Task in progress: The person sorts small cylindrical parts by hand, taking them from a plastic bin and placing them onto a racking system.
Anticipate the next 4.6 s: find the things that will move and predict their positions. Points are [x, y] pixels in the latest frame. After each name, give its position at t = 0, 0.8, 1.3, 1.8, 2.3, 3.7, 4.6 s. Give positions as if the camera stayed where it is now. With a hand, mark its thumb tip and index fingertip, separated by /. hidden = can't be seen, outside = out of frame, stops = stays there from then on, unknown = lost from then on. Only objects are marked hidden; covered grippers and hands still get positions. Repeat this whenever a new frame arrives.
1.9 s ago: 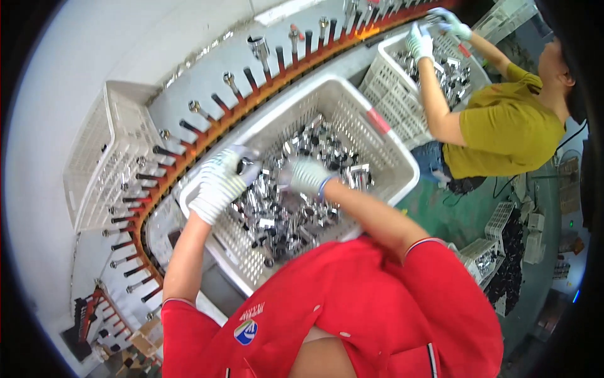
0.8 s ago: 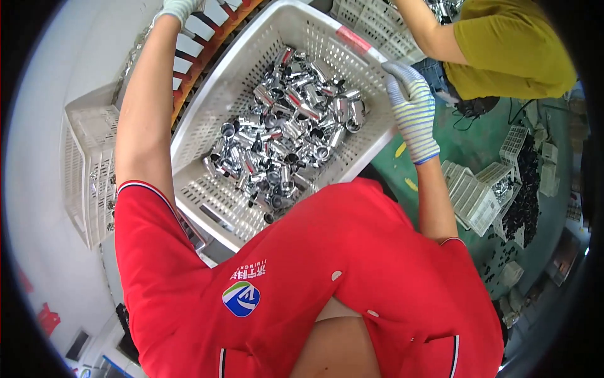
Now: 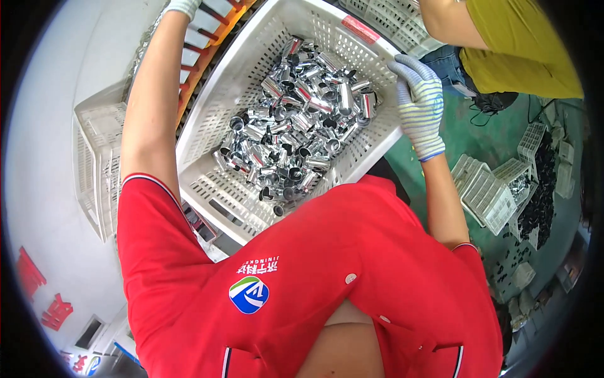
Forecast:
chrome cylindrical part: hidden hidden hidden hidden hidden outside [241, 23]
left hand: outside outside outside outside [302, 104]/[308, 83] [189, 145]/[190, 151] [176, 145]/[176, 147]
right hand: [401, 80]/[392, 65] [403, 97]/[395, 81] [399, 91]/[393, 73] [404, 79]/[397, 60] [410, 76]/[406, 56] [187, 27]/[174, 19] outside/[222, 7]

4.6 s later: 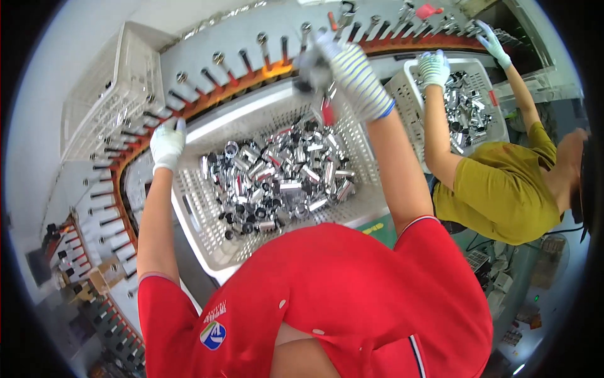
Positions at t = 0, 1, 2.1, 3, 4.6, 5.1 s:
chrome cylindrical part: hidden hidden hidden hidden [378, 6] [318, 11]
right hand: [315, 34]/[306, 49] [310, 27]/[312, 6] [356, 15]/[362, 1] outside [315, 66]/[320, 56] [313, 12]/[310, 4]

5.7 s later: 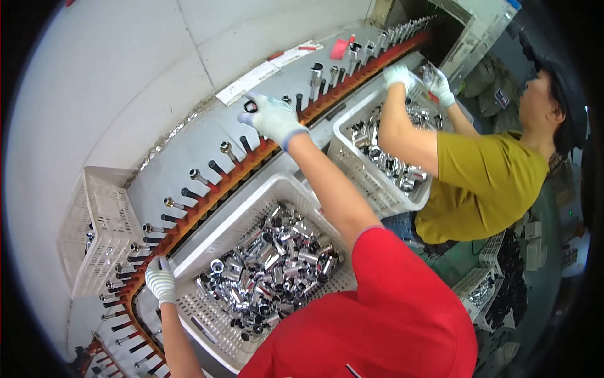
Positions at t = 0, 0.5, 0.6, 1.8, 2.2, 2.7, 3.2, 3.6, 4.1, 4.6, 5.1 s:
chrome cylindrical part: [355, 53] [355, 53] [355, 53] [319, 141] [341, 196] [319, 260] [323, 262] [366, 235] [335, 252] [240, 248] [195, 250]
chrome cylindrical part: hidden hidden hidden hidden hidden [214, 224] [214, 224] [160, 222] [140, 226] hidden hidden
chrome cylindrical part: hidden hidden hidden hidden hidden hidden [216, 303] [216, 303] [216, 303] [138, 297] hidden
left hand: [162, 258]/[163, 260] [164, 258]/[164, 259] [165, 257]/[165, 259] [166, 251]/[165, 252] [166, 252]/[164, 251] [170, 246]/[169, 244] [184, 229]/[184, 223] [179, 172]/[163, 155] [150, 165]/[153, 159] [174, 190]/[169, 176] [251, 293]/[229, 258]
right hand: [243, 117]/[252, 99] [257, 178]/[262, 167] [262, 134]/[271, 119] [329, 143]/[321, 128] [360, 210]/[353, 190] [328, 274]/[325, 268] [340, 280]/[328, 280] [367, 260]/[360, 263] [355, 276]/[359, 260] [263, 235]/[255, 245] [216, 234]/[207, 241]

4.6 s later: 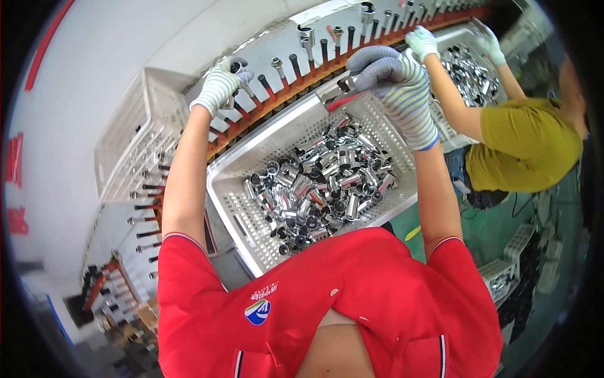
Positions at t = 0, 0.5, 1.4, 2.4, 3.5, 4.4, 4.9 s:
chrome cylindrical part: [340, 92] [288, 93] hidden hidden hidden hidden hidden
chrome cylindrical part: hidden hidden [271, 60] [306, 25] [303, 106] hidden hidden
left hand: [251, 75]/[245, 65] [314, 179]/[297, 142] [226, 81]/[216, 72] [323, 28]/[310, 13] [303, 126]/[302, 99] [281, 33]/[279, 24] [345, 147]/[348, 130]
right hand: [362, 88]/[358, 87] [310, 87]/[303, 86] [393, 148]/[385, 140] [409, 172]/[406, 164] [413, 169]/[407, 161] [404, 167]/[400, 161] [404, 169]/[400, 162]

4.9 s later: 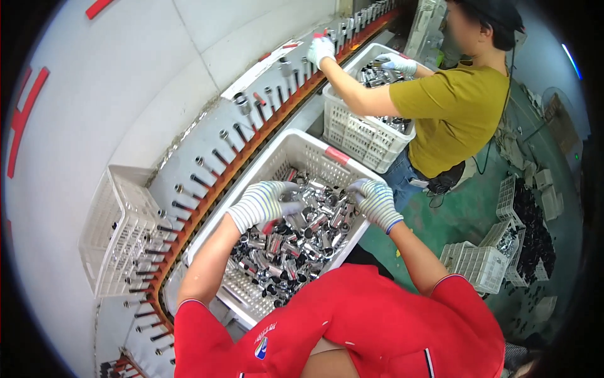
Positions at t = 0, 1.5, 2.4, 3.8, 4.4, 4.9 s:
chrome cylindrical part: hidden hidden hidden [257, 81] [224, 126] [200, 154]
left hand: [295, 200]/[293, 184] [266, 86]/[254, 71] [318, 204]/[314, 203] [260, 93]/[255, 69] [233, 126]/[226, 118] [209, 154]/[202, 149]
right hand: [358, 195]/[352, 190] [356, 196]/[350, 188] [354, 195]/[347, 188] [308, 84]/[307, 64] [314, 50]/[313, 42] [349, 76]/[364, 65]

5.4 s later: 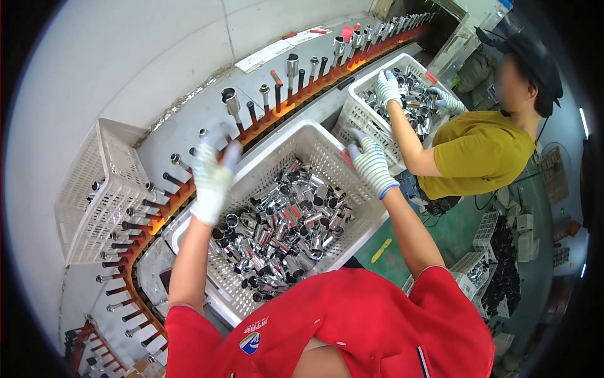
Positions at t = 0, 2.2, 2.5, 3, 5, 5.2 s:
chrome cylindrical part: hidden [237, 91] [295, 176] hidden hidden hidden
left hand: [243, 150]/[233, 131] [252, 93]/[241, 82] [295, 170]/[292, 160] [270, 84]/[259, 64] [267, 136]/[263, 122] [258, 137]/[247, 103]
right hand: [354, 147]/[352, 130] [277, 154]/[271, 130] [369, 193]/[365, 176] [371, 194]/[366, 181] [374, 194]/[370, 184] [375, 193]/[371, 183]

